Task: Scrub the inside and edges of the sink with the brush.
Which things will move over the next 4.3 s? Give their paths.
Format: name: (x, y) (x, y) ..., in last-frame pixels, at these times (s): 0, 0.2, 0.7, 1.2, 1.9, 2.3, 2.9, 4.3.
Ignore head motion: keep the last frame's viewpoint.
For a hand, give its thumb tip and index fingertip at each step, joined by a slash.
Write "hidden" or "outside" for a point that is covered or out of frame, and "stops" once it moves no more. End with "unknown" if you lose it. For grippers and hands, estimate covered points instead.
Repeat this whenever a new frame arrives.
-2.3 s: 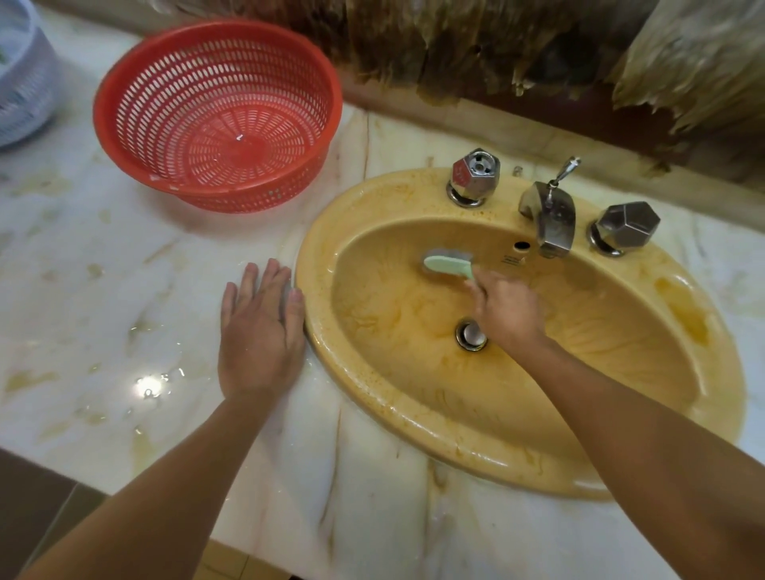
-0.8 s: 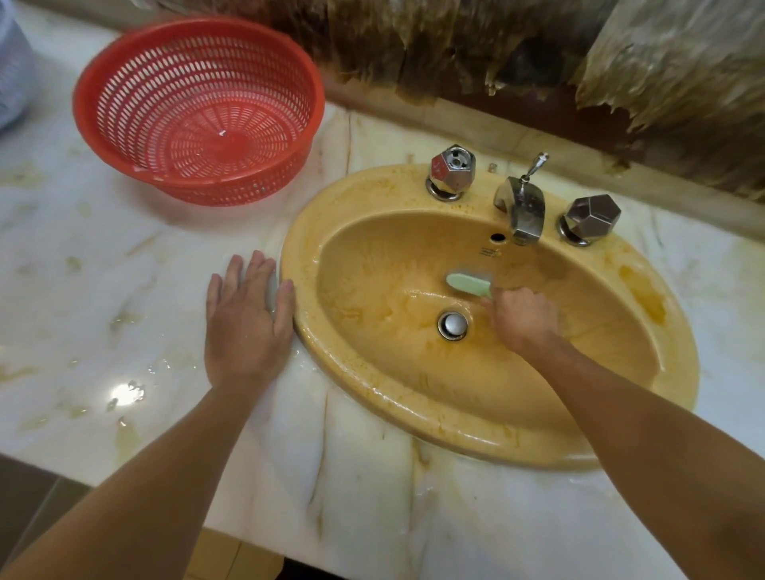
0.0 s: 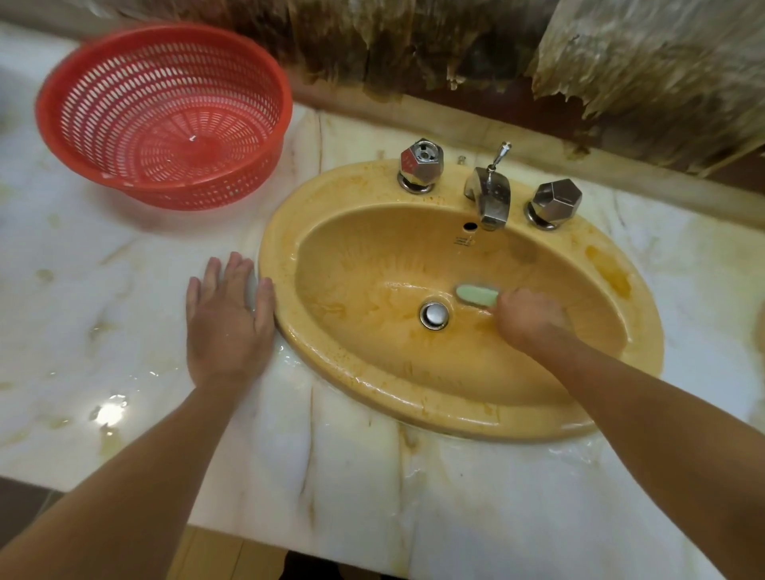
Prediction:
light green scrub brush: (478, 295) (490, 282) (500, 311) (502, 321) (520, 315) (509, 359) (503, 376) (440, 370)
left hand: (260, 281)/(243, 261) (259, 280)/(243, 261) (261, 280)/(244, 260) (269, 283)/(245, 260) (284, 289)/(245, 263) stops
right hand: (500, 296)/(508, 295) (510, 294)/(519, 293) (529, 310)/(533, 312) (523, 329)/(532, 328) (543, 325)/(554, 327) (531, 347)/(557, 359) (520, 354)/(542, 365) (459, 352)/(482, 363)

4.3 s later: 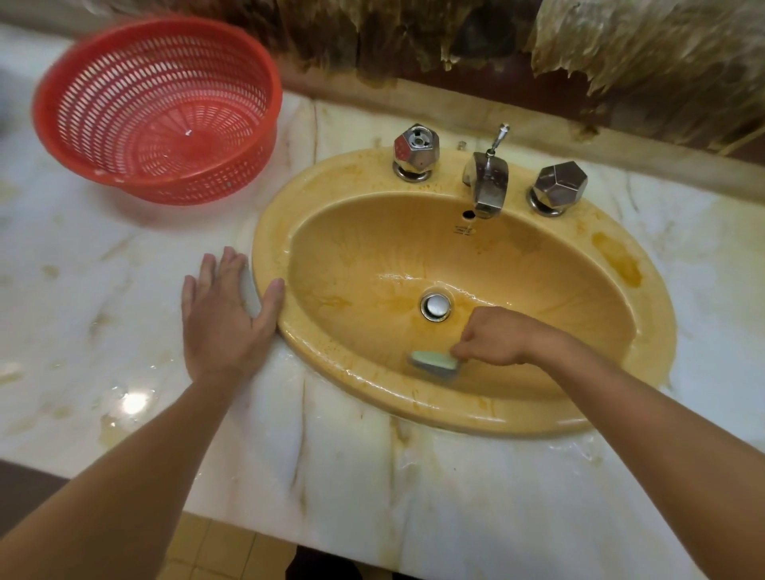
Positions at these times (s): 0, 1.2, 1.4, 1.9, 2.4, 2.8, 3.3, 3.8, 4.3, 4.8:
light green scrub brush: (436, 362) (396, 345) (405, 339) (370, 323) (368, 307) (337, 305) (333, 288) (324, 236) (342, 243) (348, 222)
left hand: (273, 279)/(238, 255) (275, 279)/(239, 254) (270, 279)/(240, 255) (250, 259)/(244, 229) (254, 259)/(246, 226) stops
right hand: (455, 344)/(479, 355) (416, 331)/(440, 347) (418, 327)/(440, 341) (384, 316)/(398, 344) (380, 310)/(390, 332) (355, 310)/(352, 324) (350, 292)/(343, 294) (338, 256)/(328, 255) (356, 258)/(349, 265) (367, 235)/(363, 230)

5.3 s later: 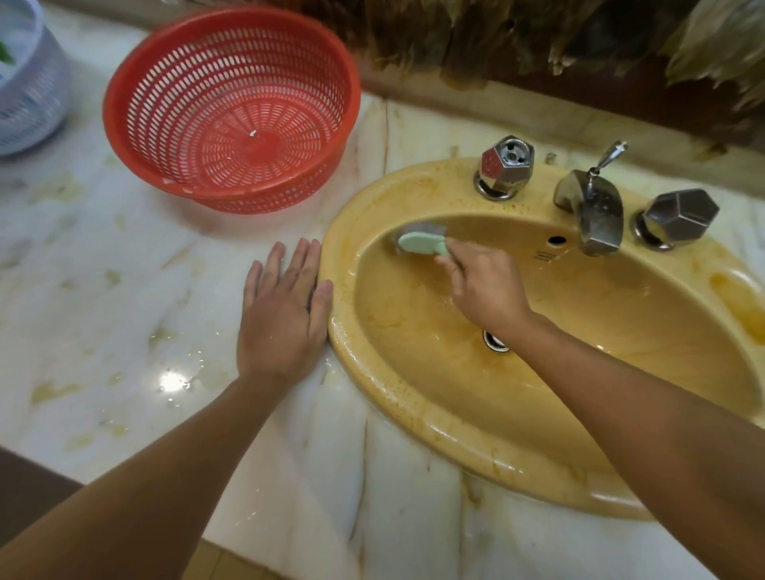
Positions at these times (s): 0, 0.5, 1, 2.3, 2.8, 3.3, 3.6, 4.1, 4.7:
light green scrub brush: (423, 242) (425, 260) (417, 262) (458, 253) (459, 263) (472, 276) (484, 266) (495, 262) (525, 247)
right hand: (439, 259)/(441, 252) (446, 266)/(453, 259) (443, 267)/(448, 265) (503, 285)/(485, 255) (508, 288)/(490, 251) (515, 293)/(502, 264) (526, 286)/(515, 259) (526, 283)/(528, 256) (546, 282)/(555, 253)

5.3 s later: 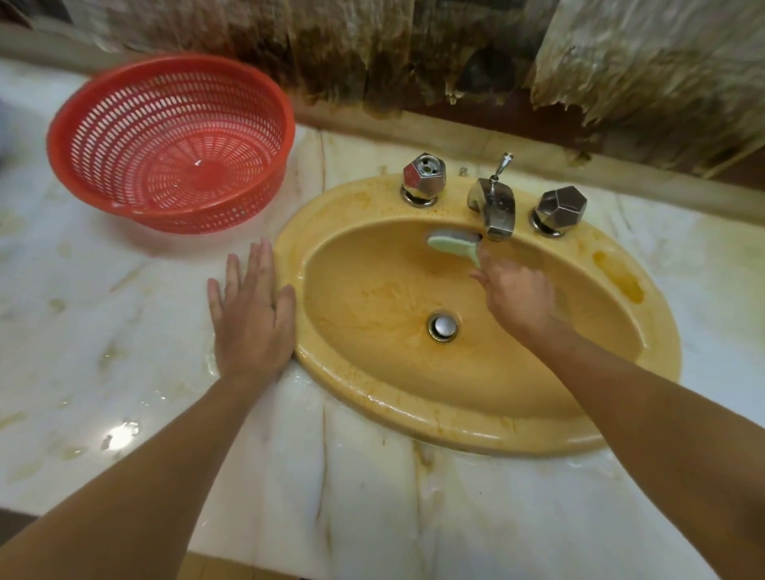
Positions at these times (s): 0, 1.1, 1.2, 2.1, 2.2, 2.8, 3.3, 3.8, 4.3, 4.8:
light green scrub brush: (454, 244) (499, 282) (512, 252) (534, 261) (533, 306) (546, 280) (560, 314) (585, 341) (609, 369) (589, 324)
left hand: (282, 285)/(261, 239) (299, 288)/(279, 242) (299, 288)/(280, 242) (376, 328)/(336, 258) (388, 347)/(353, 276) (387, 349)/(355, 282) (386, 352)/(361, 287) (440, 348)/(409, 289) (448, 352)/(414, 300) (448, 354)/(416, 307)
right hand: (472, 276)/(478, 253) (519, 298)/(528, 279) (525, 284)/(537, 260) (548, 294)/(563, 273) (546, 311)/(561, 299) (561, 304)/(576, 295) (587, 321)/(598, 321) (600, 320)/(625, 327) (620, 334)/(664, 343) (604, 322)/(647, 334)

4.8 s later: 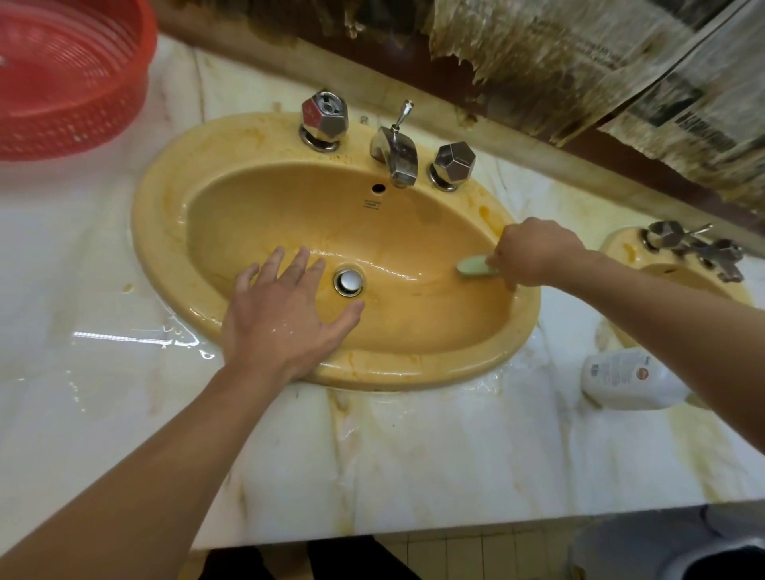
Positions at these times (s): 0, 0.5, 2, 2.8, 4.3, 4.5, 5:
light green scrub brush: (477, 267) (465, 271) (491, 292) (473, 330) (466, 311) (453, 329) (453, 323)
left hand: (360, 297)/(323, 256) (360, 299)/(322, 258) (388, 294)/(353, 261) (402, 314)/(357, 287) (377, 306)/(349, 269) (320, 339)/(268, 286) (317, 334)/(244, 279)
right hand: (489, 264)/(519, 272) (474, 264)/(502, 271) (494, 261)/(520, 273) (486, 295)/(529, 293) (463, 294)/(498, 303) (459, 308)/(497, 305) (450, 301)/(482, 310)

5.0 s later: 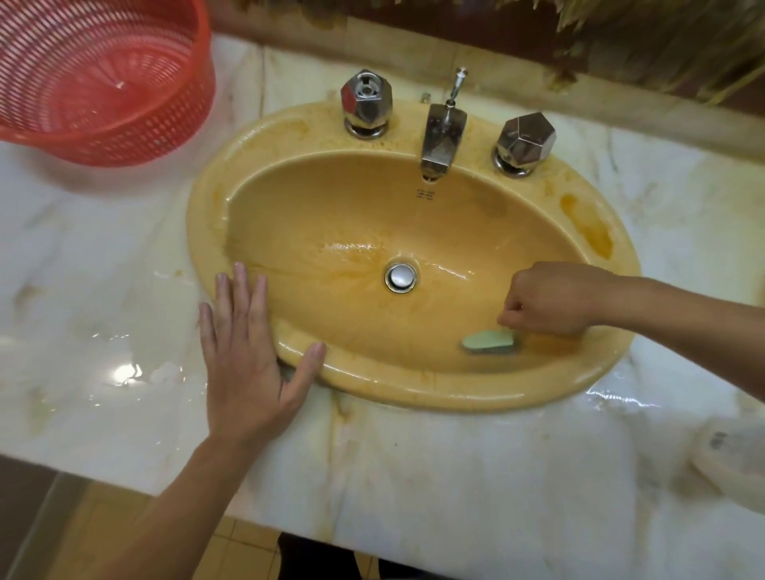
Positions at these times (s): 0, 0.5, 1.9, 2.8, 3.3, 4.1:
light green scrub brush: (490, 342) (483, 342) (396, 345) (386, 343) (337, 326) (307, 310)
left hand: (318, 336)/(256, 274) (295, 323)/(228, 269) (267, 292)/(191, 239) (266, 292)/(190, 240) (265, 291)/(191, 240) (224, 255)/(161, 208)
right hand: (490, 315)/(532, 331) (486, 316)/(526, 335) (419, 325)/(458, 341) (400, 316)/(436, 335) (365, 309)/(401, 332) (327, 296)/(358, 321)

